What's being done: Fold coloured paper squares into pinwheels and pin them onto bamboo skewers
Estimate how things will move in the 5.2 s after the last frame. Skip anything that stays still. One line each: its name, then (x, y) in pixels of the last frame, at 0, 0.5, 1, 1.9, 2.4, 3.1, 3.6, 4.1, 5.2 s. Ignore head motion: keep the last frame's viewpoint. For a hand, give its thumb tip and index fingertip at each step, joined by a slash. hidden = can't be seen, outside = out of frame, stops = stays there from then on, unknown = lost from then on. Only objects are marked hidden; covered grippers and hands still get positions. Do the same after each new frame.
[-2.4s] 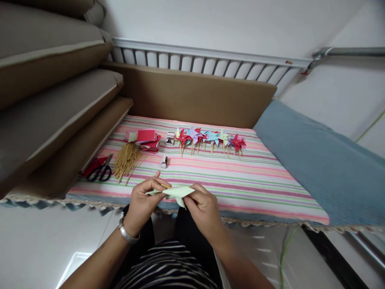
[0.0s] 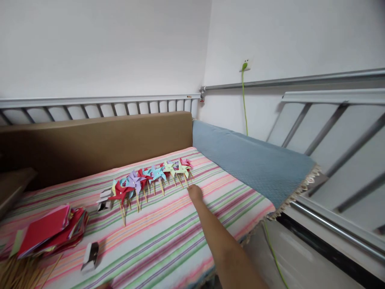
red paper square: (45, 229) (45, 229) (45, 229) (45, 229) (51, 224) (52, 222) (113, 220) (114, 230) (100, 225)
small open white pin box: (91, 256) (91, 256) (91, 256) (105, 232) (100, 229) stops
right hand: (188, 188)/(190, 186) (178, 238)/(174, 233) (170, 246)/(165, 237) (113, 230)/(109, 230) (116, 237)/(113, 238) (133, 233)/(130, 235) (134, 214)/(129, 214) (117, 226)/(119, 227) (103, 243)/(92, 245)

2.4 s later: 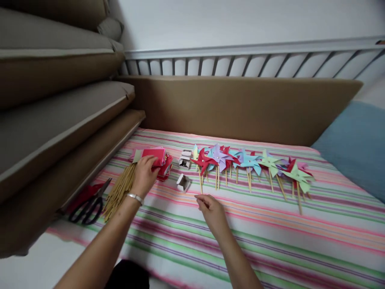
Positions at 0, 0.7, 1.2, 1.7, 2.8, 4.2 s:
red paper square: (154, 156) (154, 155) (205, 184) (198, 192) (186, 179) (195, 185)
left hand: (159, 168)/(160, 161) (157, 161)/(155, 161) (203, 184)/(199, 182) (191, 185)/(192, 186) (187, 182)/(186, 182) (197, 189)/(198, 187)
right hand: (199, 200)/(194, 197) (217, 209)/(211, 207) (233, 194)/(220, 189) (207, 193)/(207, 194) (191, 198)/(183, 193) (200, 192)/(198, 195)

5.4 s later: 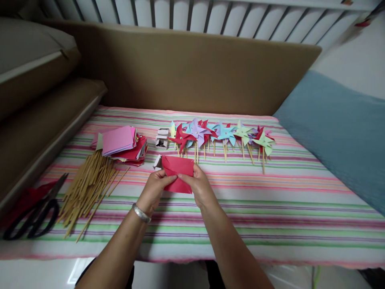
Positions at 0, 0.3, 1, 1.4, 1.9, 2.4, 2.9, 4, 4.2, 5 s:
red paper square: (177, 173) (168, 170) (159, 166) (163, 166) (173, 169) (174, 172) (182, 187) (163, 169) (163, 169) (170, 172)
left hand: (179, 176)/(179, 174) (169, 170)/(169, 168) (160, 167)/(158, 165) (164, 169)/(163, 167) (174, 178)/(173, 177) (175, 179)/(175, 178) (180, 192)/(178, 193) (162, 168)/(161, 167) (162, 168)/(161, 167) (173, 175)/(173, 172)
right hand: (179, 173)/(182, 163) (183, 171)/(185, 157) (178, 184)/(164, 177) (173, 179)/(169, 179) (176, 176)/(174, 178) (179, 176)/(179, 166) (183, 189)/(177, 175) (181, 177)/(173, 169) (179, 183)/(168, 176) (176, 177)/(174, 180)

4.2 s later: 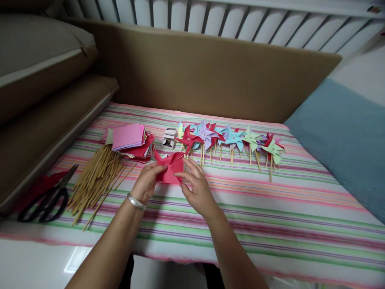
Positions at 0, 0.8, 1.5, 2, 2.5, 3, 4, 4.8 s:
red paper square: (170, 168) (177, 172) (179, 174) (186, 188) (186, 177) (169, 168) (169, 170) (175, 174)
left hand: (170, 167)/(168, 166) (180, 175)/(179, 172) (181, 178)/(180, 176) (186, 192)/(184, 190) (189, 177)/(189, 175) (170, 167)/(169, 165) (170, 169)/(169, 169) (179, 177)/(180, 175)
right hand: (185, 183)/(175, 176) (182, 177)/(181, 179) (187, 176)/(186, 170) (189, 188)/(182, 175) (189, 173)/(195, 162) (188, 176)/(184, 168) (182, 180)/(175, 178) (183, 178)/(181, 179)

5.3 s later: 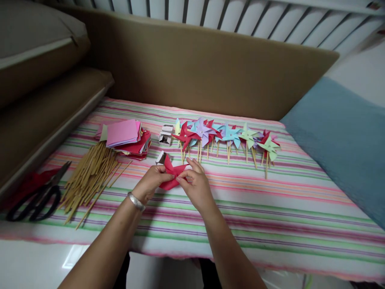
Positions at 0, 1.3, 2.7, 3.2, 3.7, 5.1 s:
red paper square: (173, 174) (170, 185) hidden hidden (149, 145) (175, 165)
left hand: (178, 176)/(179, 175) (171, 187)/(171, 184) unknown
right hand: (179, 178)/(178, 179) (168, 186)/(171, 186) (157, 164)/(158, 160) (163, 164)/(162, 160) (154, 161)/(153, 157) (184, 170)/(180, 171)

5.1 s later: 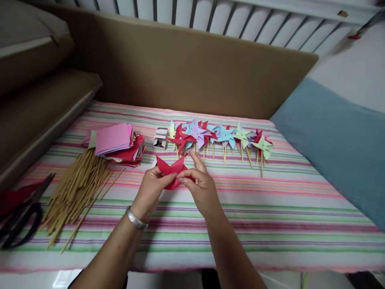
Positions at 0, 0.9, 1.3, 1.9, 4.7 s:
red paper square: (172, 171) (173, 172) (176, 173) (178, 176) (156, 207)
left hand: (179, 173)/(179, 169) (180, 174)/(179, 169) (183, 176)/(181, 173) (185, 179)/(183, 175) (151, 205)/(156, 205)
right hand: (182, 176)/(177, 178) (180, 177)/(179, 176) (182, 177)/(183, 177) (184, 177)/(186, 179) (155, 172)/(160, 169)

